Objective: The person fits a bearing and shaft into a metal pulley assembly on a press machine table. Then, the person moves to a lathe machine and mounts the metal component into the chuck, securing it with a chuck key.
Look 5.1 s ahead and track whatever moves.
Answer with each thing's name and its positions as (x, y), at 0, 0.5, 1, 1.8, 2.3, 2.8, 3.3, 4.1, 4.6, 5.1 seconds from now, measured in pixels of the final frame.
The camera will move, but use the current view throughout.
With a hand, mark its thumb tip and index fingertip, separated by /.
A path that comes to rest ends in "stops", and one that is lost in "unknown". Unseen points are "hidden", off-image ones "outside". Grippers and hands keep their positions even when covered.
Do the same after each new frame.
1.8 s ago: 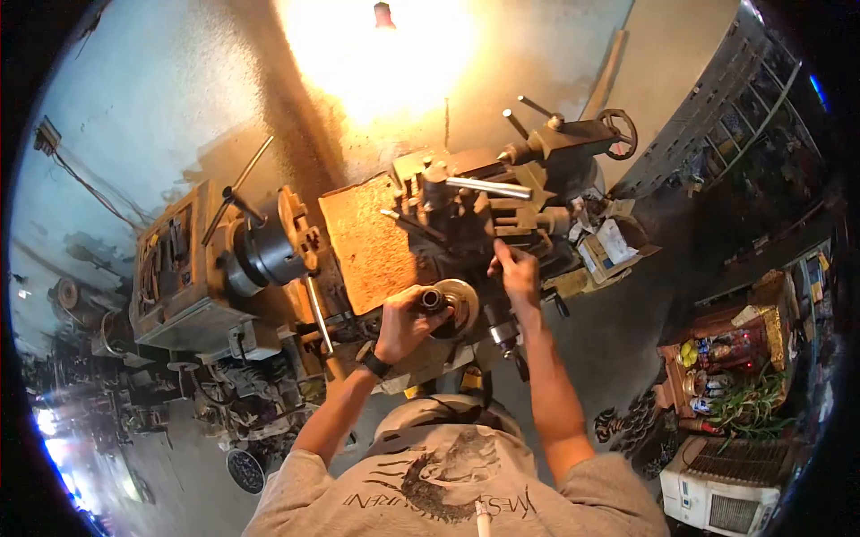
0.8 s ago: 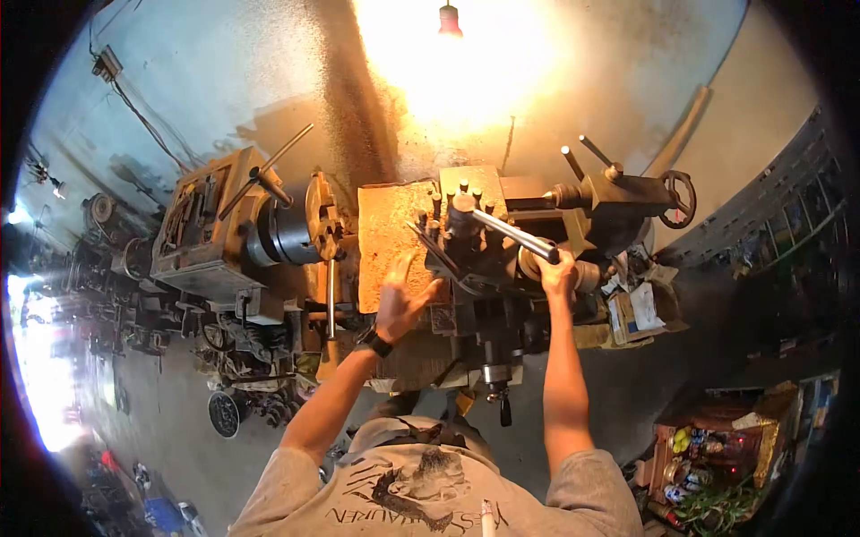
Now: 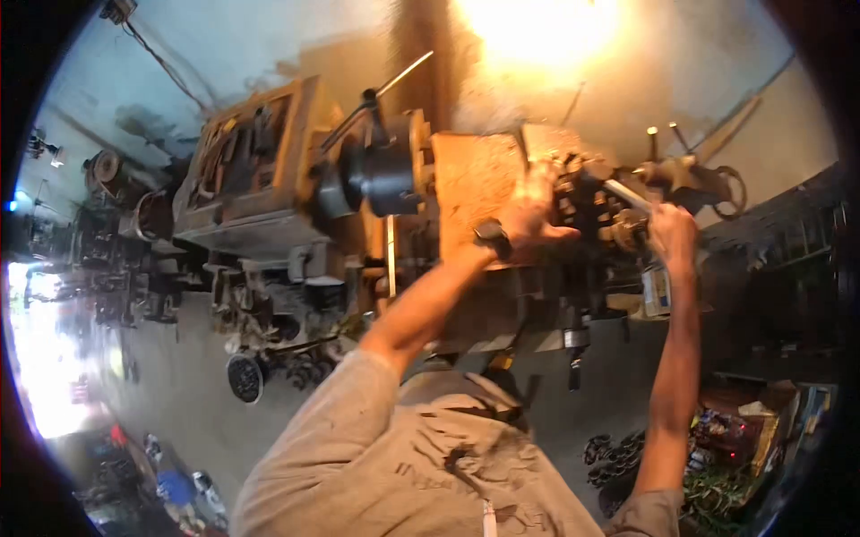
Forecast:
small dark T-handle wrench: (411, 266) (408, 260) (406, 266) (558, 113) (565, 126) (558, 122) (570, 107) (578, 143) (592, 141) (591, 133)
left hand: (570, 234)/(557, 170) (419, 261)/(415, 257) (415, 269)/(409, 268) (584, 111)/(574, 103) (576, 130)/(573, 106) (554, 248)/(553, 238) (532, 201)/(531, 198) (587, 150)/(579, 127) (523, 183)/(522, 177) (529, 184)/(533, 177)
right hand: (657, 180)/(663, 207) (659, 189)/(660, 198) (644, 190)/(646, 189) (665, 192)/(664, 186) (581, 146)/(586, 134) (547, 126)/(545, 104) (568, 125)/(577, 115) (588, 161)/(586, 149) (584, 176)/(587, 178) (582, 251)/(587, 246)

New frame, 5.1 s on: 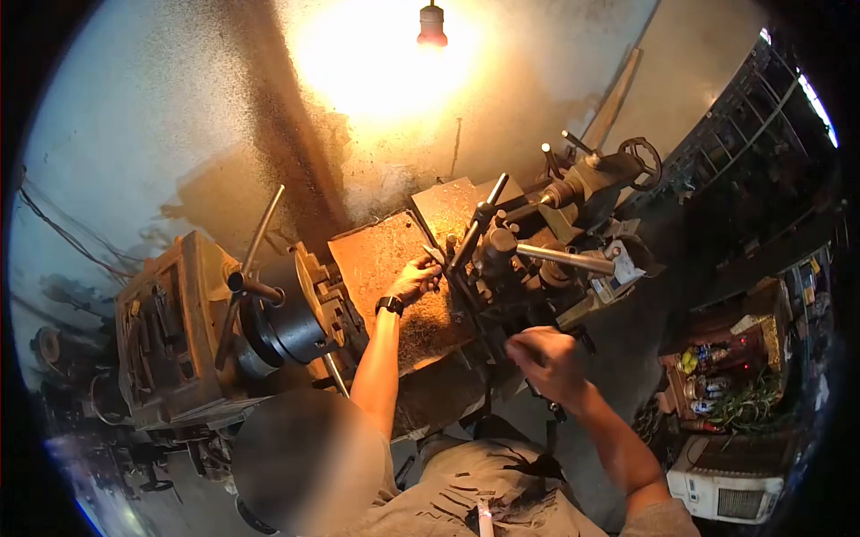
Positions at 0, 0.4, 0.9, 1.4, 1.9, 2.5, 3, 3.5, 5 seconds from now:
short lathe cutting tool: (434, 256) (396, 312) (389, 377) (128, 377) hidden hidden hidden hidden hidden
flat dark metal shim bar: (454, 279) (456, 286) (416, 370) (385, 413) (332, 436) (257, 444) (142, 458) (362, 424) (454, 306)
lathe cutting tool with pointed tip: hidden hidden hidden hidden hidden hidden (153, 328) (383, 427) (370, 376)
left hand: (437, 269)/(439, 259) (394, 316)/(395, 314) (404, 382)/(400, 371) (141, 380)/(139, 372) (165, 303)/(160, 315) (156, 313)/(154, 312) (146, 467)/(154, 459) (346, 440)/(370, 427) (382, 372)/(383, 387)
right hand: (513, 346)/(516, 337) (445, 321)/(454, 314) (408, 382)/(411, 374) (405, 453)/(410, 445) (347, 465)/(355, 457) (272, 467)/(282, 464) (162, 339)/(174, 334) (367, 465)/(373, 384) (433, 325)/(460, 292)

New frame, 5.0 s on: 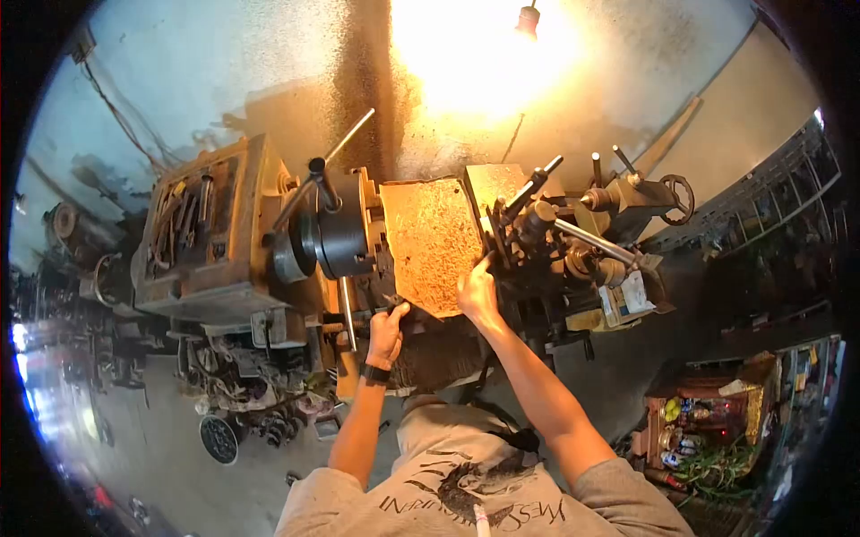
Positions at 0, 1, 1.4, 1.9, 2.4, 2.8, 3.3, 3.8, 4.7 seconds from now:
small dark T-handle wrench: (537, 177) (537, 177) (537, 177) (531, 181) (547, 187) (518, 185) (525, 185) (518, 167) (535, 169)
flat dark metal shim bar: (486, 262) (495, 239) hidden hidden hidden hidden hidden hidden hidden
lathe cutting tool with pointed tip: (394, 303) (477, 211) (482, 221) (482, 220) (481, 220) (481, 219) (482, 220) stops
left hand: (407, 302)/(403, 318) (480, 215)/(484, 221) (482, 219)/(485, 227) (476, 216)/(474, 221) (474, 215)/(474, 223) (475, 217)/(474, 223) (475, 216)/(474, 225) (474, 216)/(475, 224) (423, 296)/(443, 300)
right hand: (462, 275)/(494, 253) (488, 319)/(491, 304) (543, 210)/(540, 200) (541, 194)/(561, 209) (551, 167)/(561, 185) (492, 154)/(507, 157) (536, 199)/(514, 178) (529, 168)/(504, 164) (547, 178)/(549, 159)

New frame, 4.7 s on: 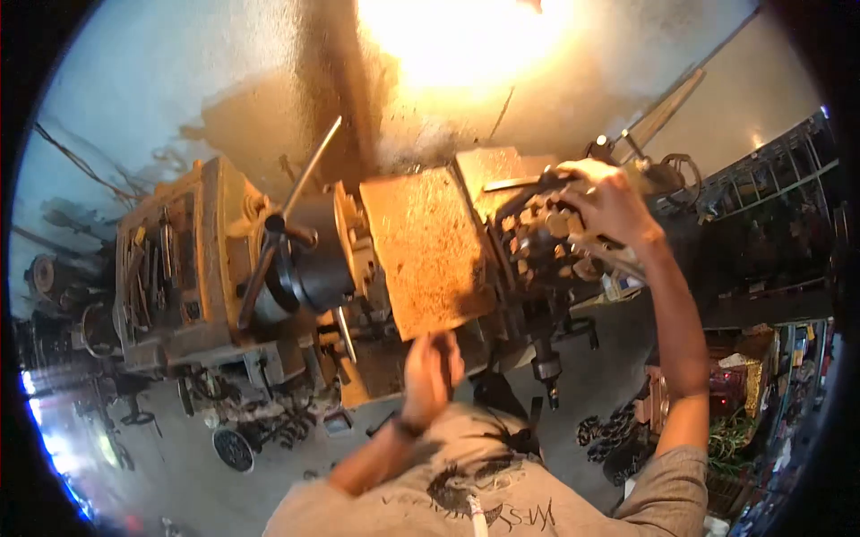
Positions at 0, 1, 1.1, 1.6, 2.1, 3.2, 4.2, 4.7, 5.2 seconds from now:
small dark T-handle wrench: (548, 181) (542, 188) (534, 183) (571, 204) (538, 209) (531, 181) (550, 181) (352, 368) (343, 321)
lathe cutting tool with pointed tip: (493, 242) (472, 225) (471, 223) (470, 225) hidden hidden hidden (483, 239) (483, 239)
left hand: (425, 337)/(447, 338) (466, 224)/(477, 227) (467, 223)/(478, 227) (461, 224)/(475, 224) (458, 185)/(473, 165) (495, 150)/(493, 145) (563, 206)/(542, 193) (363, 369)/(353, 367) (355, 315)/(351, 322)
right hand: (564, 194)/(564, 167) (543, 211)/(571, 206) (528, 194)/(550, 180) (554, 217)/(553, 197) (531, 218)/(541, 202) (531, 193)/(528, 175) (590, 184)/(580, 176) (407, 369)/(403, 363) (467, 347)/(464, 346)

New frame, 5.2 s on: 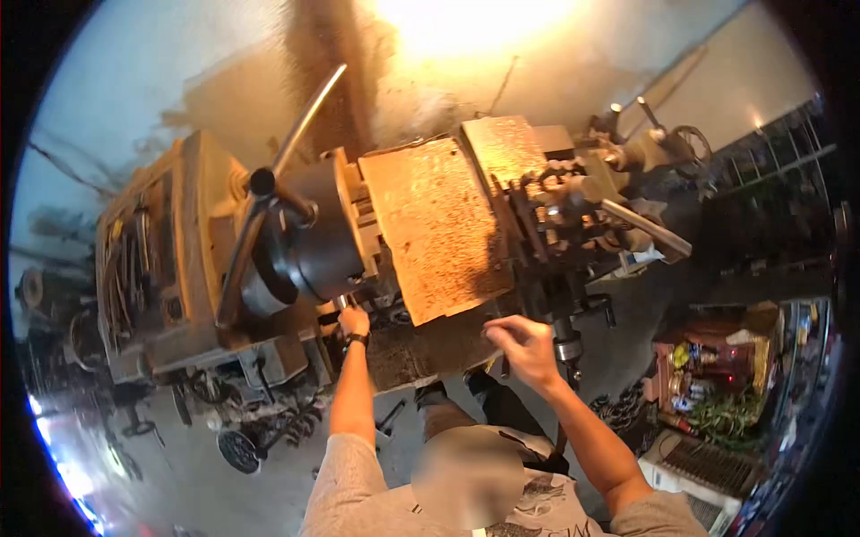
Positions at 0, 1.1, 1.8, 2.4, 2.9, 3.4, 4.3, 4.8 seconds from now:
left hand: (359, 302)/(354, 309) (563, 256)/(556, 249) (642, 267)/(626, 250) (588, 331)/(577, 318) (587, 338)/(583, 328) (494, 287)/(494, 286) (544, 240)/(533, 213) (649, 253)/(665, 216)
right hand: (496, 330)/(491, 330) (593, 241)/(604, 229) (589, 171)/(581, 171) (628, 172)/(616, 159) (671, 137)/(642, 128) (701, 230)/(679, 226) (678, 239)/(663, 235) (610, 272)/(603, 257)

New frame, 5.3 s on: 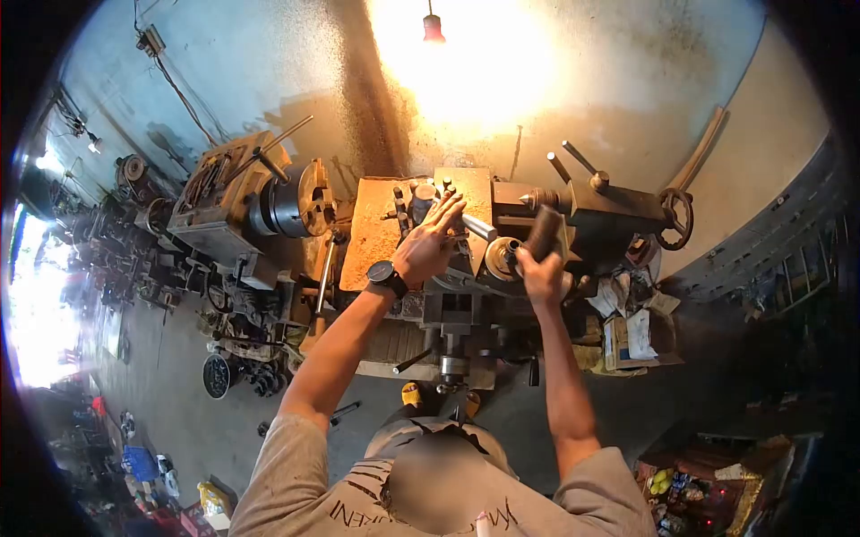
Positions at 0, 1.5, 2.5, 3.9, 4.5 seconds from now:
thick dark metal bar: (543, 235) (453, 344) hidden hidden hidden
left hand: (449, 239)/(462, 202) (298, 243)/(292, 225) (275, 171)/(275, 160) (282, 170)/(287, 162) (280, 169)/(284, 160)
right hand: (517, 256)/(528, 243) (446, 340)/(449, 332) (283, 134)/(296, 133) (228, 184)/(229, 180) (245, 179)/(240, 172)

